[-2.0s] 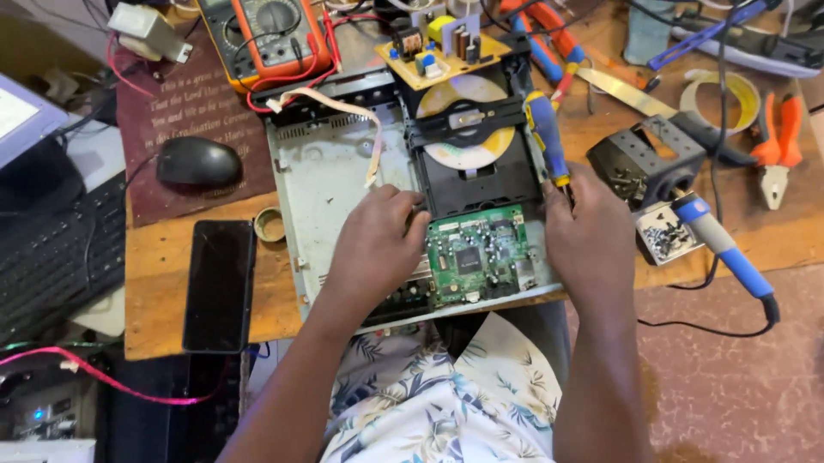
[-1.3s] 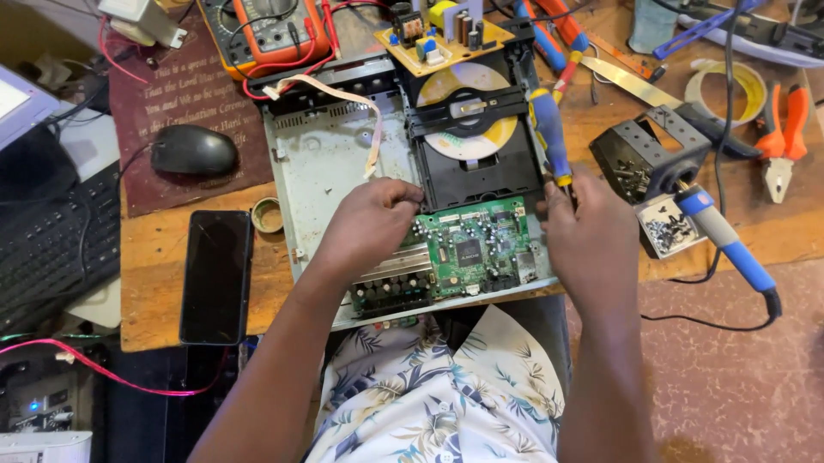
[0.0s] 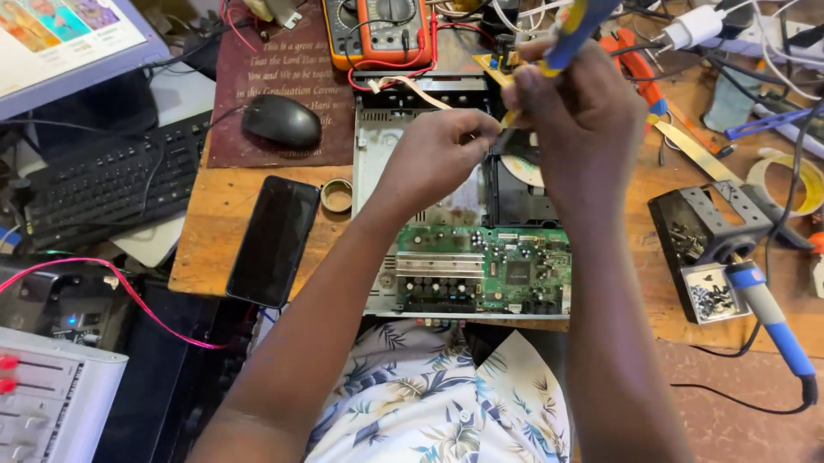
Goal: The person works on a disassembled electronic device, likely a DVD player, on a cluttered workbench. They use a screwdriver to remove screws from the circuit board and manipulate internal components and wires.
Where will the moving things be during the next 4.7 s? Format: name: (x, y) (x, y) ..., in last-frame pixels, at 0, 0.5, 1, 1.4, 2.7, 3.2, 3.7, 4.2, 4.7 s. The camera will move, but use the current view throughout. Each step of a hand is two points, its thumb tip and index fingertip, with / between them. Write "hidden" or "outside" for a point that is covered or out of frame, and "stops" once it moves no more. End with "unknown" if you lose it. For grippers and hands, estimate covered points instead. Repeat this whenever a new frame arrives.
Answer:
blue and yellow screwdriver: (569, 39) (539, 45) (557, 38) (557, 24) (516, 58) (522, 57) (639, 56) outside (752, 67)
cream ribbon cable with white connectors: (431, 99) (431, 99) (431, 99) (431, 99) (428, 102) (422, 119) (425, 118) (440, 118) (455, 109)
left hand: (486, 141)/(502, 130) (492, 127)/(485, 145) (500, 125)/(496, 141) (506, 121)/(506, 118) (455, 147)/(467, 143) (479, 161)/(473, 148) (473, 159)/(477, 145) (480, 160)/(477, 151) (482, 165)/(481, 147)
right hand: (523, 68)/(521, 62) (499, 77)/(499, 68) (491, 64)/(531, 21) (548, 41)/(537, 28) (493, 85)/(494, 66) (490, 95)/(491, 92) (603, 74)/(585, 67) (740, 96)/(722, 92) (694, 99)/(679, 92)

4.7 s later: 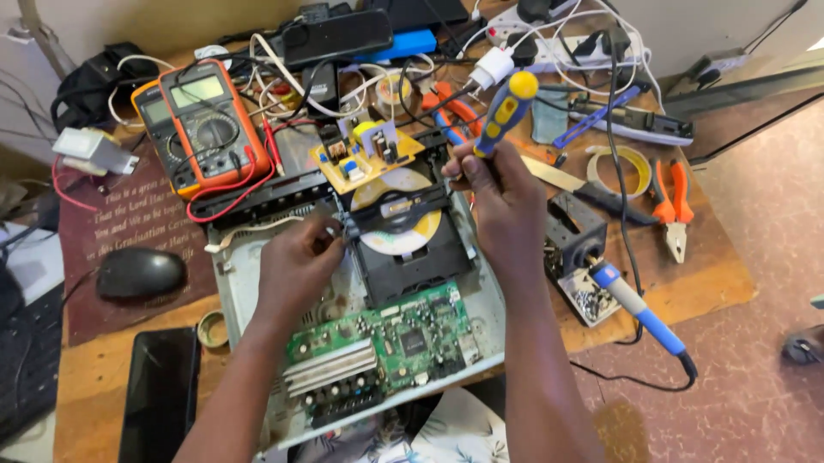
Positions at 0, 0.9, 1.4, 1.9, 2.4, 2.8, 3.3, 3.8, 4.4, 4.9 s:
blue and yellow screwdriver: (502, 122) (533, 134) (513, 137) (479, 137) (483, 119) (473, 130) (458, 132) (460, 135) (473, 133) (451, 223)
cream ribbon cable with white connectors: (277, 224) (280, 220) (276, 219) (268, 229) (260, 239) (295, 269) stops
left hand: (345, 249)/(340, 232) (339, 237)/(339, 221) (339, 235)/(340, 220) (341, 242)/(337, 228) (328, 247)/(331, 248) (366, 304)/(354, 276) (349, 295)/(347, 281) (351, 302)/(347, 290) stops
right hand: (472, 158)/(459, 155) (490, 156)/(474, 151) (471, 160)/(462, 153) (437, 167)/(455, 164) (441, 171)/(438, 170) (433, 177)/(428, 164) (432, 168)/(436, 170) (441, 165)/(440, 171) (455, 158)/(441, 154) (466, 279)/(464, 287)

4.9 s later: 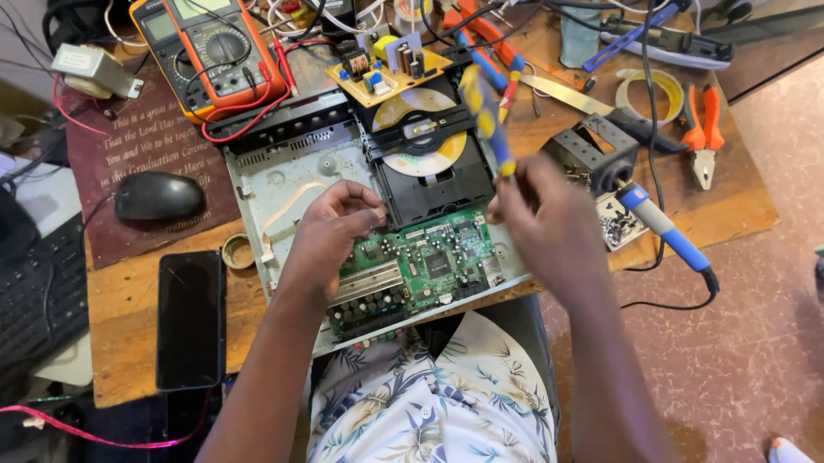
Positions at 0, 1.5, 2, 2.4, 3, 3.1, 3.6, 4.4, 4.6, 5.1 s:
blue and yellow screwdriver: (489, 126) (478, 221) (548, 175) (622, 144) (482, 197) (477, 193) (486, 190) (502, 192) (532, 201) (607, 241)
green circuit board with heatsink: (407, 273) (407, 273) (407, 273) (407, 273) (405, 268) (406, 265) (404, 264) (410, 270) (384, 272) (384, 272)
left hand: (379, 218)/(377, 203) (408, 346)/(374, 247) (391, 341)/(377, 251) (418, 322)/(398, 248) (402, 330)/(376, 253) (398, 326)/(379, 255) (362, 284)/(373, 256) (374, 283)/(378, 256) (311, 259)/(316, 242) (280, 224)/(279, 234)
right hand: (502, 185)/(498, 195) (510, 248)/(511, 234) (538, 218)/(530, 208) (596, 201)/(567, 192) (501, 229)/(492, 223) (501, 229)/(491, 224) (499, 223)/(485, 224) (509, 226)/(500, 217) (527, 219)/(525, 207) (579, 238)/(556, 237)

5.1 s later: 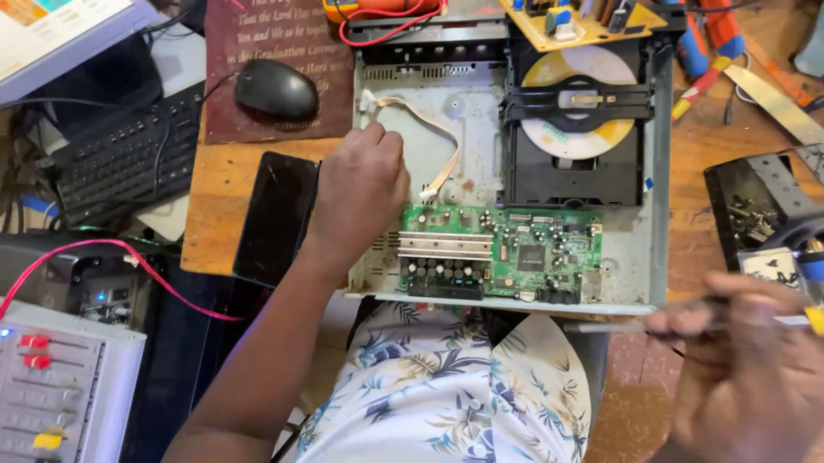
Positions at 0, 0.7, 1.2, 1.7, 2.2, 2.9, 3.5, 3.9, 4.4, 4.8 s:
blue and yellow screwdriver: (805, 320) (668, 227) (681, 219) (680, 220) (692, 215) (720, 220) (513, 123) (520, 126) (440, 143) (346, 166)
left hand: (388, 159)/(385, 168) (385, 232)/(395, 228) (386, 226)/(397, 223) (383, 214)/(395, 209) (388, 198)/(397, 194) (395, 208)/(408, 205) (392, 207)/(402, 206) (399, 206)/(403, 206) (400, 208)/(400, 208) (387, 221)/(387, 228)
right hand: (762, 302)/(721, 286) (570, 219)/(554, 202) (604, 216)/(580, 212) (614, 218)/(592, 211) (616, 211)/(592, 208) (616, 221)/(608, 203) (427, 172)/(422, 155) (427, 175)/(420, 159) (396, 184)/(395, 179) (381, 198)/(384, 201)

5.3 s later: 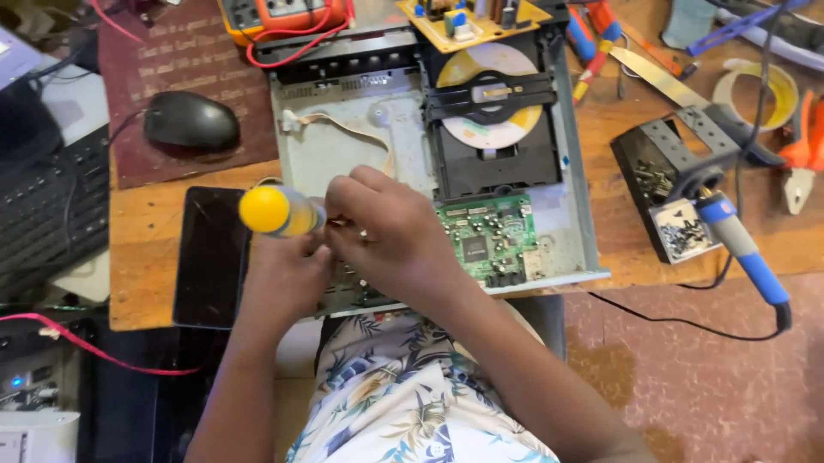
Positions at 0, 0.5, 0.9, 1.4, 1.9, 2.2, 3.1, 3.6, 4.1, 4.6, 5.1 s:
blue and yellow screwdriver: (286, 213) (298, 175) (279, 180) (285, 183) (747, 161) (711, 225) outside outside (686, 201) outside (789, 199)
left hand: (331, 234)/(320, 255) (340, 238)/(320, 265) (335, 239)/(315, 265) (336, 239)/(321, 268) (359, 240)/(364, 225) (469, 253)/(477, 248) (635, 235)/(643, 245) (673, 224)/(659, 236) (513, 248)/(520, 240) (492, 244)/(486, 239) (519, 227)/(515, 219)
right hand: (330, 217)/(339, 218) (326, 215)/(331, 212) (334, 217)/(322, 204) (338, 221)/(320, 206) (639, 225)/(631, 216) (702, 271)/(690, 255) (784, 276)/(778, 267) (780, 279)/(773, 265) (678, 248)/(682, 250) (820, 265)/(762, 249) (710, 172)/(657, 167)

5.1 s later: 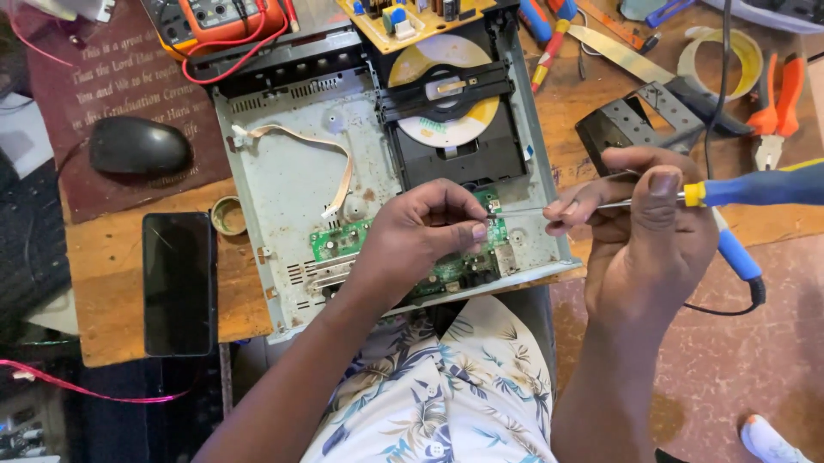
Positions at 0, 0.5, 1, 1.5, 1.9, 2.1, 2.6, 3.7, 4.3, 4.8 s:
blue and yellow screwdriver: (747, 189) (738, 100) (656, 92) (611, 116) (604, 123) (614, 128) (589, 94) (616, 121) (623, 118) (613, 133)
left hand: (485, 228)/(480, 220) (491, 205)/(499, 191) (468, 196)/(503, 180) (464, 194)/(498, 178) (468, 188)/(498, 174) (469, 189)/(499, 175) (486, 181)/(507, 150) (526, 187)/(505, 203) (543, 190)/(524, 205) (534, 191)/(520, 187)
right hand: (664, 167)/(615, 159) (563, 157)/(565, 138) (531, 160)/(523, 152) (516, 171)/(507, 158) (513, 172)/(505, 156) (517, 175)/(508, 162) (512, 170)/(509, 158) (584, 137)/(612, 64) (569, 138)/(635, 40) (529, 122)/(599, 98)

